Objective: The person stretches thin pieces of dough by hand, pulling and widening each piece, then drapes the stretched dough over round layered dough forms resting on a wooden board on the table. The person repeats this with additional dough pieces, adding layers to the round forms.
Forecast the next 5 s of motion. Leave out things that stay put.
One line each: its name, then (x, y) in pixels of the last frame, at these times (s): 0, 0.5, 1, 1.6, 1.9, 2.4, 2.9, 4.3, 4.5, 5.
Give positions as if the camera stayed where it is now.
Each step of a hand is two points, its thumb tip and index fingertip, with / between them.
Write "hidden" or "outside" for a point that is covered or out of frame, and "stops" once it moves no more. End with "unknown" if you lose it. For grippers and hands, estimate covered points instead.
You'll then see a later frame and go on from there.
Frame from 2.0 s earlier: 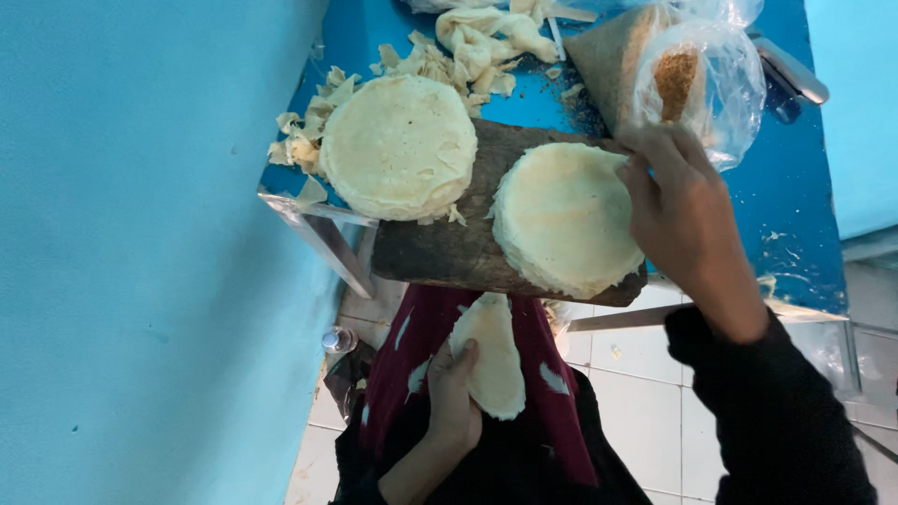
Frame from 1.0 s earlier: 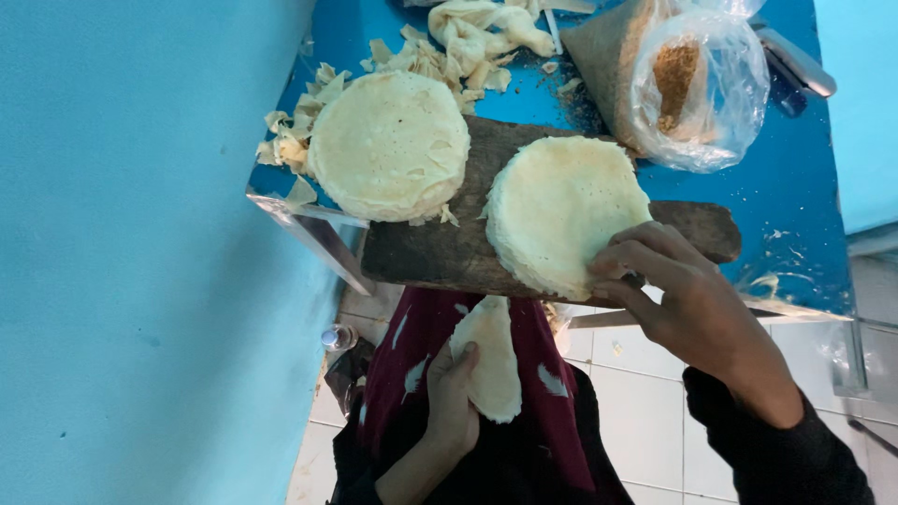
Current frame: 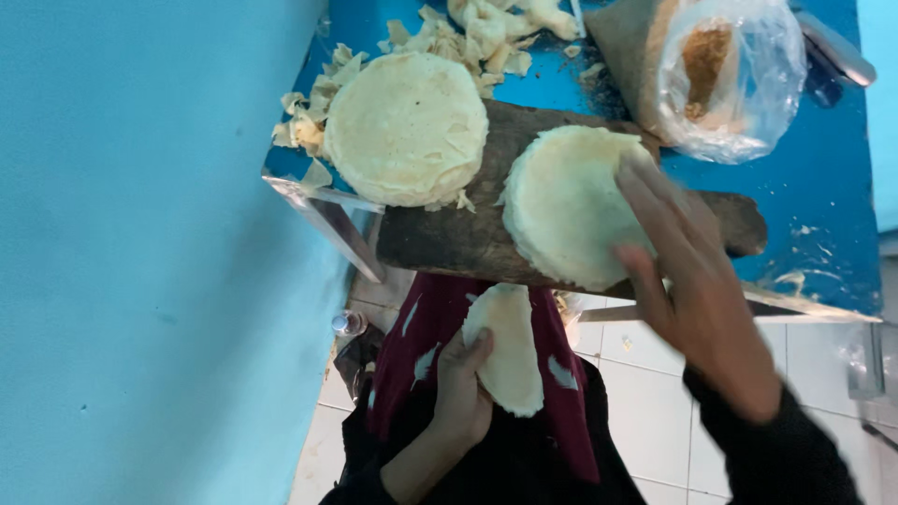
bunch of thin dough sheets: (508, 349) (522, 338) (523, 320) (520, 335) (514, 340) (509, 340) (514, 346) (520, 339) (530, 346) (525, 347)
left hand: (483, 329)/(495, 315) (501, 343)/(513, 314) (538, 368)/(531, 319) (532, 367)/(517, 321) (495, 339)/(505, 324) (509, 343)/(504, 332) (514, 358)/(512, 344) (531, 362)/(524, 355) (526, 361)/(523, 354) (511, 344)/(513, 338)
right hand: (628, 259)/(635, 191) (528, 365)/(528, 352) (543, 353)/(546, 341) (537, 347)/(537, 349) (533, 362)/(532, 357) (527, 361)/(524, 347) (531, 349)/(530, 340) (533, 350)/(536, 350) (546, 338)/(543, 343) (553, 349)/(549, 351)

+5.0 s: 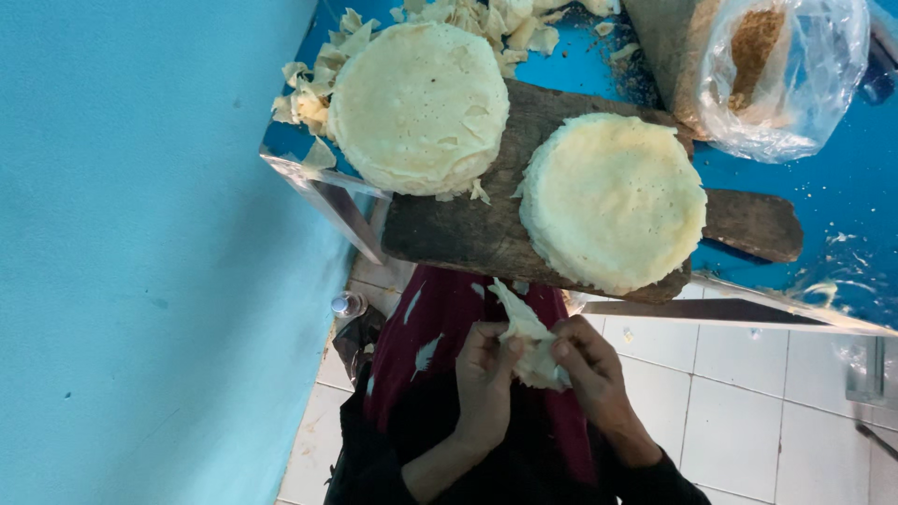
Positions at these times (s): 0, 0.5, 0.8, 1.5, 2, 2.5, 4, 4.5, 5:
bunch of thin dough sheets: (530, 341) (534, 343) (535, 336) (526, 339) (526, 345) (525, 348) (517, 334) (452, 320) (476, 319)
single thin dough sheet: hidden hidden hidden hidden hidden hidden (533, 336) (651, 363) (628, 191)
left hand: (517, 338)/(519, 331) (519, 341)/(522, 338) (519, 343)/(523, 340) (526, 353)/(516, 330) (508, 345)/(514, 329) (506, 342)/(512, 325) (491, 339)/(499, 326) (432, 326)/(432, 309) (457, 314)/(459, 302)
right hand: (558, 344)/(555, 345) (541, 346)/(541, 346) (537, 359)/(547, 341) (533, 347)/(528, 340) (540, 335)/(547, 311) (539, 349)/(534, 340) (550, 326)/(547, 315) (652, 339)/(643, 307) (696, 178)/(675, 126)

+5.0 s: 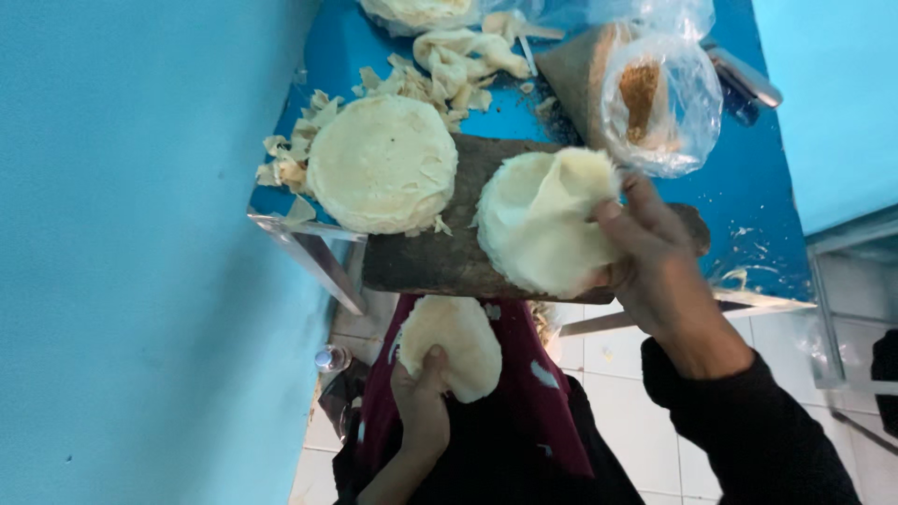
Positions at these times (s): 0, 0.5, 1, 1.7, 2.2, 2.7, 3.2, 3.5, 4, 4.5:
bunch of thin dough sheets: (450, 346) (411, 333) stops
single thin dough sheet: (558, 217) (559, 227) (556, 230) (557, 232) (552, 237) (547, 226) (543, 221) stops
left hand: (435, 350)/(436, 338) (540, 382)/(523, 307) (544, 328)/(544, 275) (542, 328)/(544, 276) (542, 325)/(544, 270) (535, 321)/(509, 254) (536, 315)/(521, 250) stops
right hand: (606, 201)/(586, 163) (600, 228)/(595, 199) (545, 202)/(546, 190) (531, 186)/(518, 176) (512, 182)/(510, 176) (574, 226)/(554, 213) (588, 268)/(575, 253) (590, 274)/(578, 255) (581, 268)/(571, 257) (575, 275)/(566, 259)

